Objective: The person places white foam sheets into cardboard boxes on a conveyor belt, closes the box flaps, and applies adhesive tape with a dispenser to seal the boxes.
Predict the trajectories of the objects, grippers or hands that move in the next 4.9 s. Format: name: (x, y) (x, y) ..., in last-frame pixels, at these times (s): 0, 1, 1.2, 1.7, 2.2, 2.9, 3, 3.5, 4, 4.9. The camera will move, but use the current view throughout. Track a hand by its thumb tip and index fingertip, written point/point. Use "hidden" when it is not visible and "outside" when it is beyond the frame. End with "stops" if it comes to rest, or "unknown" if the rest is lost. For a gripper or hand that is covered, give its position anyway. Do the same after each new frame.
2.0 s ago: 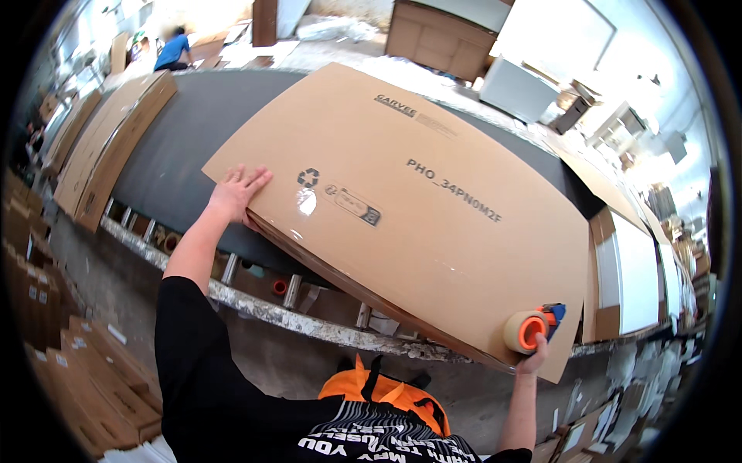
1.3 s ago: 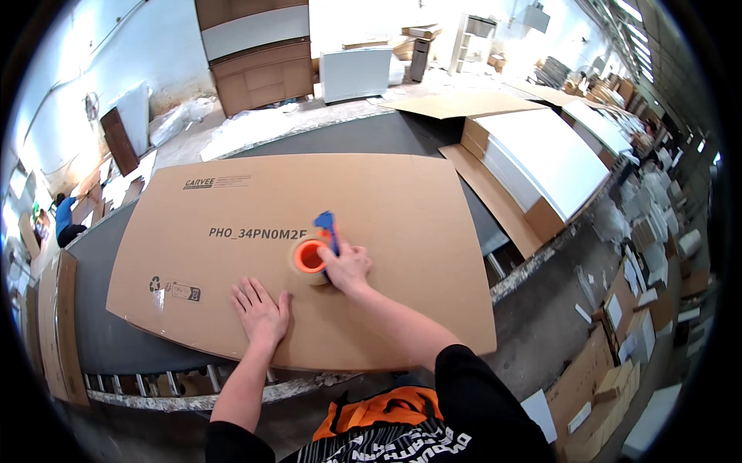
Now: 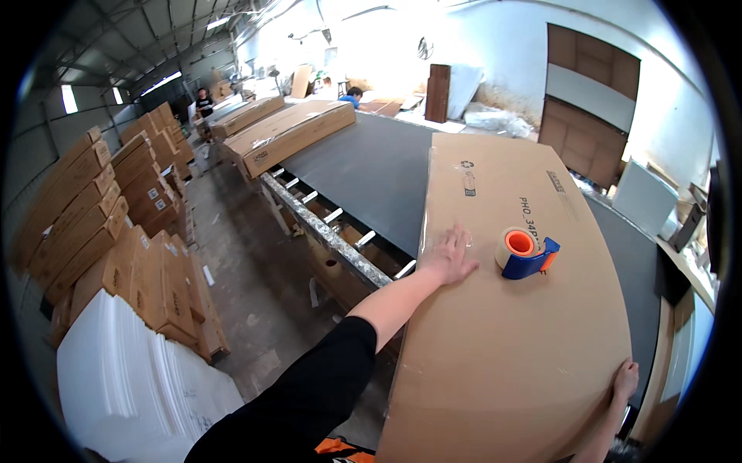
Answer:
large printed cardboard box: (516, 260) (513, 296) (514, 296) (505, 269) (496, 258) (500, 257) (507, 265) (491, 272) (465, 249) (467, 258)
blue and orange tape dispenser: (525, 253) (525, 253) (525, 253) (525, 253) (511, 289) outside outside outside (345, 308) (390, 457)
left hand: (477, 265)/(464, 231) (378, 368)/(412, 338) (378, 374)/(406, 335) (462, 426)/(502, 398) (453, 418)/(495, 390) (434, 389)/(476, 361) (433, 390)/(476, 363) (438, 392)/(482, 364) (339, 326)/(361, 288) (318, 308)/(340, 275)
right hand: (631, 356)/(628, 366) outside (544, 461)/(526, 447) (526, 320)/(535, 337) (517, 291)/(520, 290) (488, 457)/(497, 451) (477, 457)/(486, 451) (405, 458)/(431, 449) (369, 340)/(396, 327) (398, 461)/(421, 451)

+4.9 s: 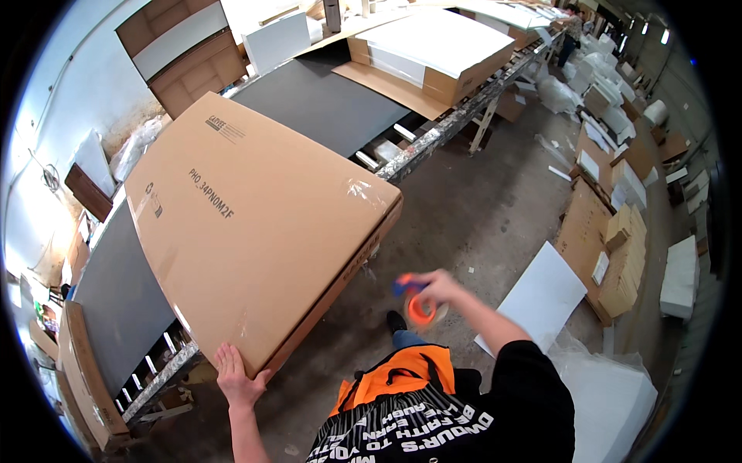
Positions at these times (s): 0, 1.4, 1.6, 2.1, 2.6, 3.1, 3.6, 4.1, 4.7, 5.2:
large printed cardboard box: (238, 220) (232, 222) (221, 237) (201, 268) (200, 284) (201, 282) (202, 284) (203, 257) (200, 245) (204, 239)
blue and orange tape dispenser: (417, 300) (316, 340) (264, 402) (220, 406) (257, 410) (233, 420) (224, 405) (358, 440) (446, 383) (446, 312)
left hand: (265, 373)/(232, 345) (354, 275)/(352, 269) (300, 331)/(300, 324) (242, 396)/(250, 388) (233, 400)/(250, 364) (230, 383)/(243, 359) (226, 394)/(237, 365) (252, 389)/(250, 371) (350, 239)/(340, 231) (356, 261)/(349, 221)
right hand: (424, 298)/(414, 281) (326, 347)/(334, 317) (275, 403)/(283, 374) (221, 404)/(230, 389) (271, 409)/(279, 385) (241, 419)/(239, 400) (225, 403)/(229, 388) (358, 438)/(373, 424) (434, 387)/(451, 370) (441, 318)/(456, 292)

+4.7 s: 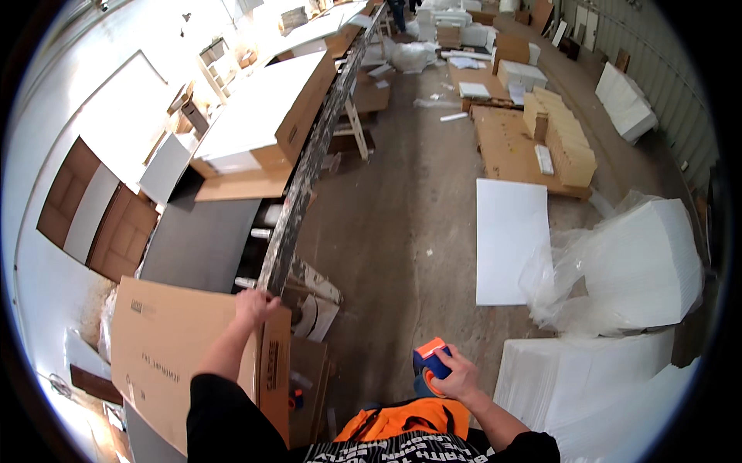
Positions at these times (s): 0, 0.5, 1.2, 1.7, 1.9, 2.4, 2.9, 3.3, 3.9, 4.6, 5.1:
large printed cardboard box: (176, 370) (174, 363) (171, 351) (175, 350) (176, 358) (172, 368) (169, 376) (164, 384) (167, 413) (149, 423) (154, 405)
blue and orange tape dispenser: (432, 367) (383, 311) (285, 305) (333, 423) (357, 371) (356, 377) (363, 361) (279, 313) (225, 415) (167, 401) outside
left hand: (279, 302)/(270, 301) (293, 316)/(265, 289) (296, 331)/(243, 320) (288, 343)/(241, 324) (289, 349)/(241, 329) (292, 348)/(245, 334) (289, 345)/(245, 334) (252, 373)/(223, 388) outside outside outside
right hand: (433, 375)/(438, 351) (388, 316)/(389, 286) (280, 296)/(262, 293) (321, 389)/(303, 393) (333, 349)/(313, 352) (329, 358)/(316, 363) (355, 351)/(325, 345) (290, 311)/(268, 304) (248, 394)/(224, 378) (185, 390)/(176, 382) (180, 293)/(191, 276)

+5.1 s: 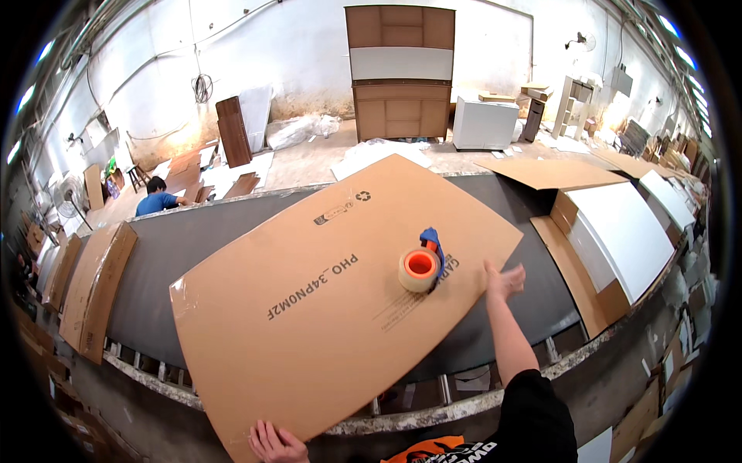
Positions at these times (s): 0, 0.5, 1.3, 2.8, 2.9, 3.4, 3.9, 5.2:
large printed cardboard box: (330, 289) (316, 283) (311, 292) (268, 337) (271, 334) (286, 338) (265, 328) (248, 310)
blue and orange tape dispenser: (422, 264) (422, 264) (422, 264) (422, 264) (422, 264) (422, 264) (422, 264) (431, 382)
left hand: (280, 429)/(268, 422) (225, 387)/(221, 377) (307, 328)/(267, 301) (271, 437)/(256, 398) (275, 428)/(266, 401) (257, 438)/(241, 407) (294, 437)/(309, 411) (320, 439)/(331, 406)
right hand: (487, 264)/(512, 269) (502, 308)/(504, 304) (407, 361)/(412, 350) (426, 401)/(456, 392) (406, 413)/(437, 399) (420, 452)/(391, 444) (361, 416)/(391, 391) (404, 413)/(426, 376)

